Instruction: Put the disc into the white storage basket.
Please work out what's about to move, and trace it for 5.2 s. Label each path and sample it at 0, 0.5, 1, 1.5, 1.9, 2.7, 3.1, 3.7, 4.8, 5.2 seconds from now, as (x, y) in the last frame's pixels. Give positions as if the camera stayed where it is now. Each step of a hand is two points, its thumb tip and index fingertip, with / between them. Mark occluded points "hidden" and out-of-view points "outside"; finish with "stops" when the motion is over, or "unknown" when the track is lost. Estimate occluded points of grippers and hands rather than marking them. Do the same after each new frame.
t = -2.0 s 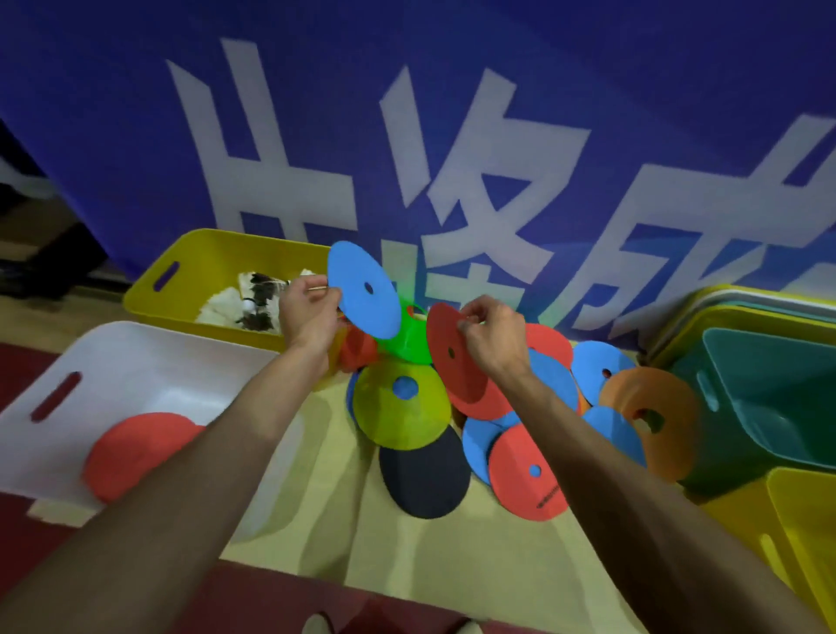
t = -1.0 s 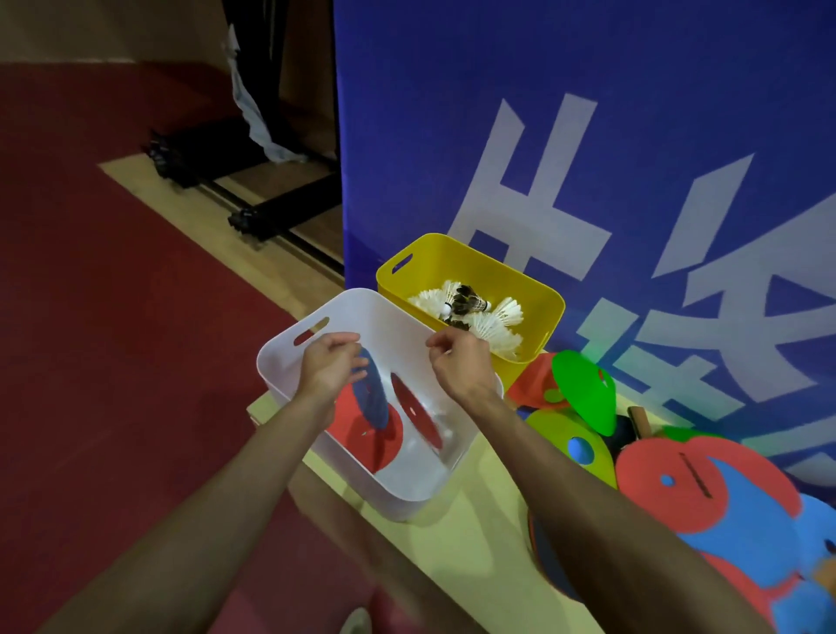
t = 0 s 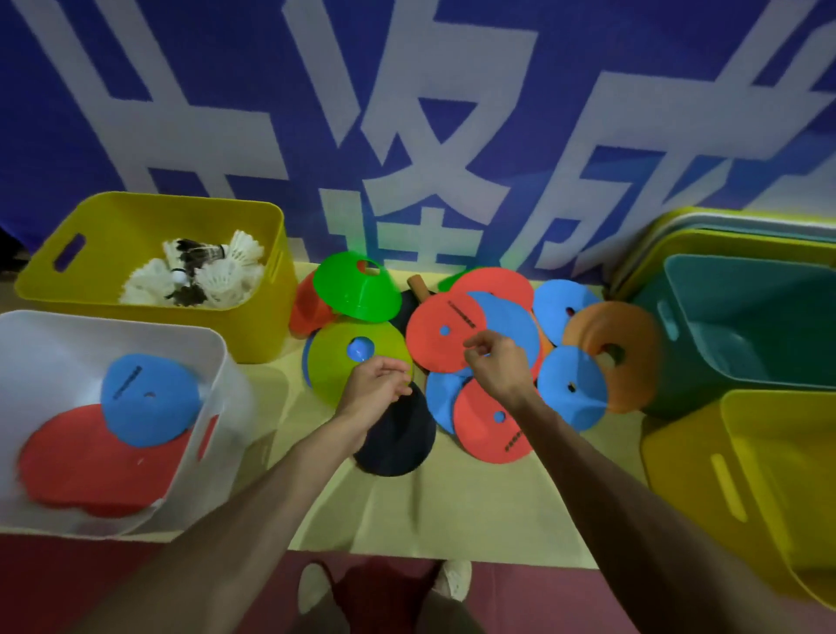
red flat disc: (494, 420) (515, 411) (505, 418) (498, 419) (494, 413) (293, 271) (32, 343) (93, 430) (106, 432) (106, 432)
blue flat disc: (572, 387) (579, 381) (574, 385) (568, 382) (580, 378) (354, 249) (92, 293) (116, 403) (187, 418) (187, 418)
left hand: (403, 377)/(410, 371) (478, 403)/(476, 408) (478, 401)/(474, 402) (477, 398)/(472, 396) (482, 383)/(479, 378) (254, 236)/(247, 233) outside outside (355, 357)/(366, 343) (435, 359)/(449, 350)
right hand: (475, 353)/(465, 346) (551, 398)/(552, 393) (582, 417)/(579, 425) (576, 405)/(574, 415) (596, 397)/(602, 397) (391, 213)/(382, 233) (112, 226)/(111, 249) (131, 367)/(134, 385) (444, 337)/(435, 340) (526, 334)/(518, 335)

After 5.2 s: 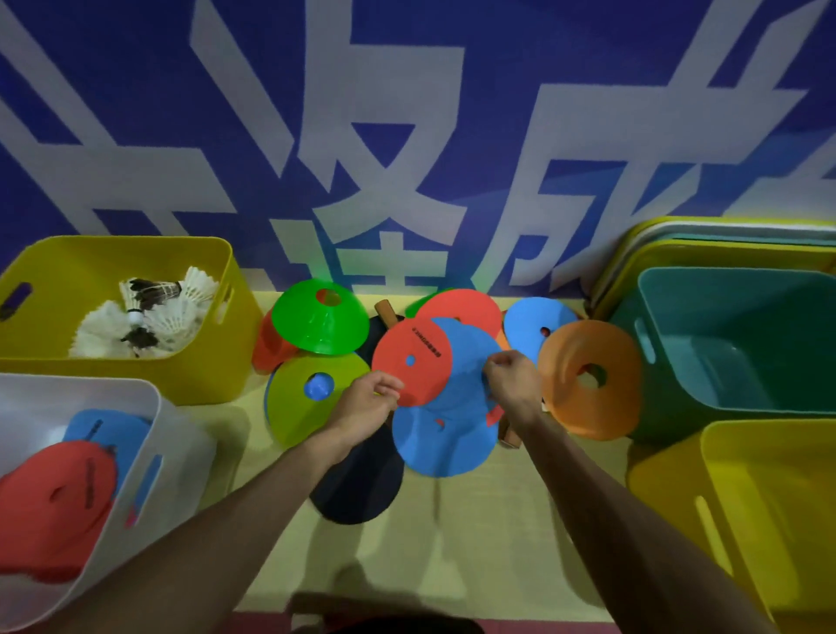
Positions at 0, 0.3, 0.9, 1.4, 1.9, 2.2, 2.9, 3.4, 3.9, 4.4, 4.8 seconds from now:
red flat disc: (411, 361) (411, 361) (405, 379) (378, 382) (280, 345) (141, 348) (52, 481) outside stops
blue flat disc: (460, 363) (460, 363) (448, 356) (424, 357) (360, 330) (220, 320) (64, 475) (116, 502) stops
blue flat disc: (472, 377) (472, 377) (472, 377) (472, 377) (472, 377) (472, 377) (472, 377) (472, 377) (472, 377) (449, 393) (440, 403)
red flat disc: hidden hidden hidden hidden hidden hidden (496, 394) (496, 394) (496, 394) (496, 394) (476, 373)
left hand: (391, 400)/(404, 391) (405, 368)/(420, 358) (402, 339)/(404, 324) (369, 352)/(370, 347) (252, 317)/(254, 309) (52, 317)/(53, 312) outside (11, 406)/(46, 381) (289, 389)/(312, 377) (411, 396)/(428, 388) (426, 386)/(424, 362)
right hand: (489, 368)/(482, 368) (497, 325)/(493, 324) (458, 331)/(456, 319) (448, 337)/(442, 328) (371, 282)/(372, 276) (208, 249)/(206, 248) (52, 423)/(46, 424) (155, 382)/(138, 387) (391, 372)/(375, 370) (501, 358)/(494, 349) (498, 339)/(503, 347)

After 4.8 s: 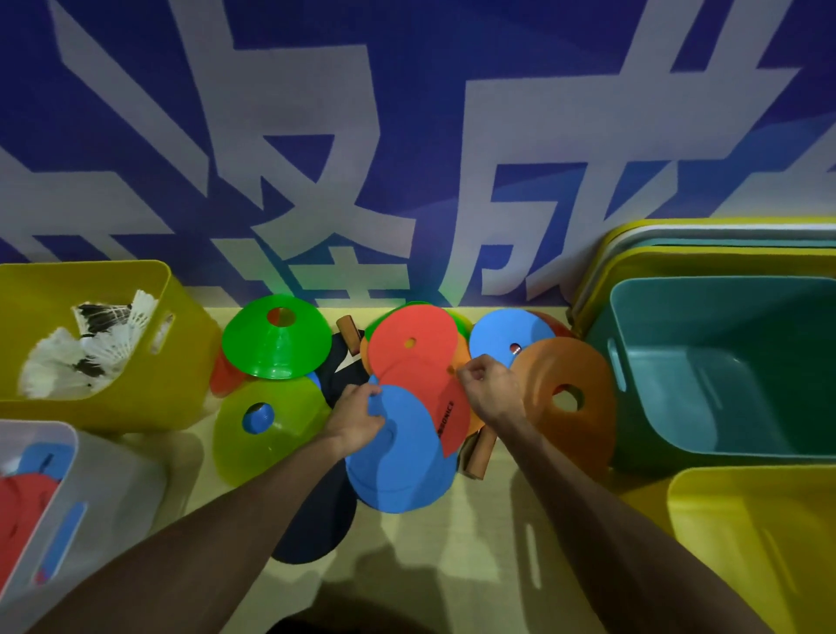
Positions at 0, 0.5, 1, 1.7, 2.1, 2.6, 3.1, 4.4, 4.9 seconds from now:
blue flat disc: (392, 433) (391, 443) (370, 449) (123, 371) outside outside outside stops
red flat disc: (432, 399) (426, 399) (399, 400) (159, 355) (12, 451) (20, 515) (35, 526) stops
blue flat disc: hidden hidden hidden hidden hidden (387, 439) (387, 439) (414, 427) (416, 416)
left hand: (379, 413)/(380, 385) (375, 415)/(369, 390) (347, 429)/(343, 423) outside outside outside outside/(10, 447) (357, 458)/(360, 434) (350, 442)/(346, 429)
right hand: (455, 362)/(464, 369) (448, 384)/(453, 383) (410, 389)/(406, 386) (101, 303)/(108, 304) outside outside (93, 445)/(105, 425) (430, 401)/(443, 395) (431, 392)/(426, 386)

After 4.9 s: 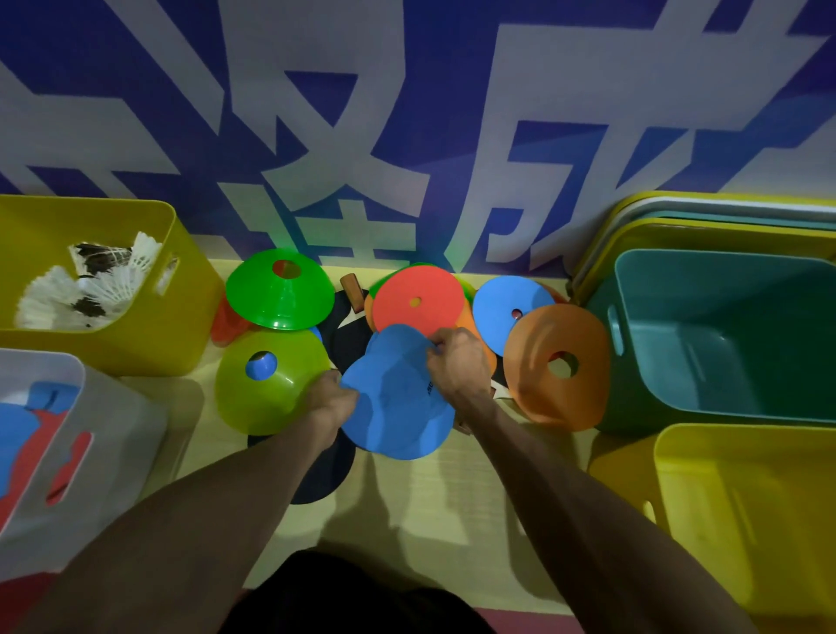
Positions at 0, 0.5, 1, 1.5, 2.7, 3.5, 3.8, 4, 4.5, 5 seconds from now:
blue flat disc: (387, 400) (365, 363) (211, 272) (41, 362) outside stops
blue flat disc: (421, 369) (360, 324) (137, 249) outside outside hidden hidden hidden hidden hidden
blue flat disc: hidden (387, 409) (387, 409) (387, 409) (387, 409) (387, 409) (408, 414) (407, 413) (404, 410) (364, 407)
left hand: (352, 393)/(348, 383) (312, 365)/(304, 365) (27, 265)/(23, 266) outside (32, 350)/(44, 338) (362, 378)/(373, 366) (381, 382)/(379, 358) (385, 385)/(379, 360) (387, 380)/(381, 376) (346, 382)/(343, 378)
right hand: (436, 348)/(430, 343) (393, 321)/(386, 318) (215, 185)/(215, 195) outside (147, 351)/(147, 351) (453, 345)/(449, 341) (457, 312)/(466, 308) (442, 302)/(462, 304) (446, 300)/(458, 302) (436, 294)/(440, 287)

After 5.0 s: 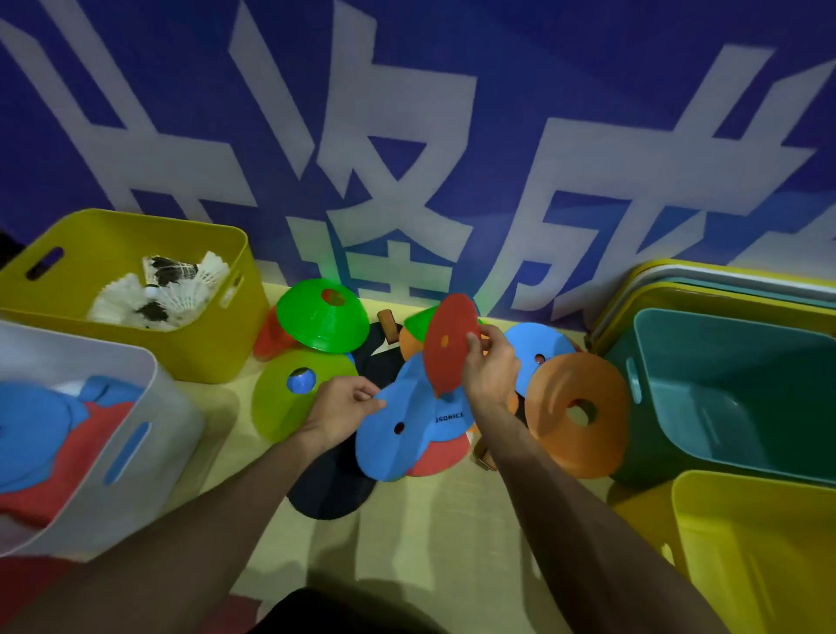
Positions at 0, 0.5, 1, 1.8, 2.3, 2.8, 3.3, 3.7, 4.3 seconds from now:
blue flat disc: (396, 429) (219, 330) (25, 398) (45, 447) stops
blue flat disc: (441, 403) (441, 403) (441, 403) (441, 403) (441, 403) (441, 403) (437, 395) (439, 391) (496, 344)
left hand: (383, 402)/(381, 398) (176, 301)/(173, 297) outside outside (144, 348)/(158, 330) (343, 370)/(356, 358) (398, 366)/(408, 358) (382, 389)/(396, 380) (396, 387)/(414, 379)
right hand: (475, 329)/(477, 324) (318, 250)/(315, 252) (93, 297)/(88, 305) (109, 374)/(97, 376) (240, 364)/(230, 354) (427, 367)/(420, 356) (461, 367)/(473, 357) (470, 368)/(464, 354) (537, 340)/(543, 335)

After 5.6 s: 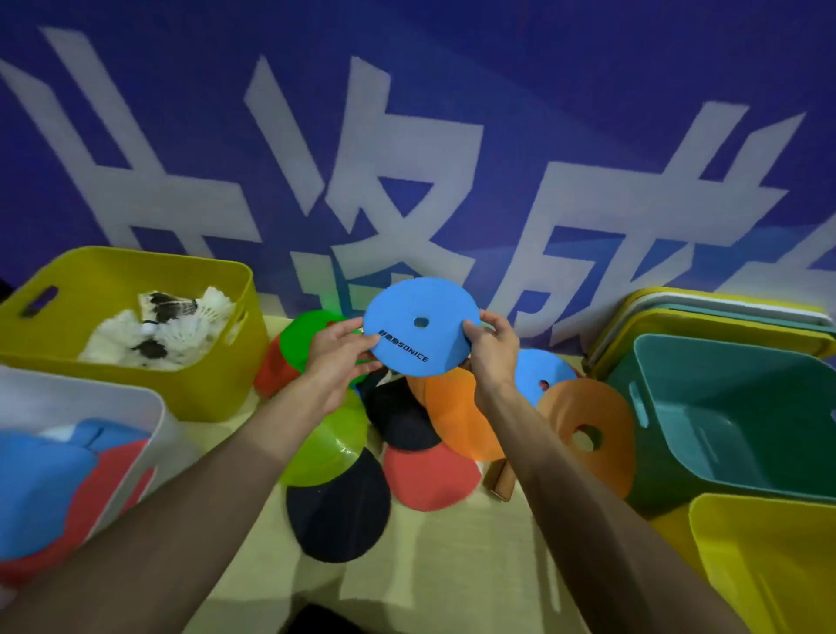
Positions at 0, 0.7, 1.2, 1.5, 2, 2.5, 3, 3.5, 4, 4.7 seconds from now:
blue flat disc: (421, 325) (52, 406) (39, 503) stops
yellow-green saucer cone: (327, 442) (327, 442) (327, 442) (327, 442) (327, 442) (327, 442) (314, 428) (325, 434) (346, 411) (278, 360)
orange saucer cone: (465, 412) (465, 412) (465, 412) (465, 412) (465, 412) (475, 400) (445, 384) (413, 372) (408, 381) (351, 363)
left hand: (379, 338)/(372, 322) outside outside/(14, 425) (145, 416)/(160, 401) (384, 412)/(403, 400) (391, 395)/(404, 387) (328, 420)/(340, 407) (341, 426)/(328, 405) (351, 412)/(341, 386) (282, 372)/(279, 342)
right hand: (467, 323)/(470, 317) (88, 405)/(81, 391) (142, 406)/(125, 402) (251, 393)/(243, 383) (447, 402)/(440, 392) (468, 401)/(471, 381) (435, 387)/(433, 371) (409, 386)/(407, 367) (416, 381)/(428, 354) (365, 354)/(379, 326)

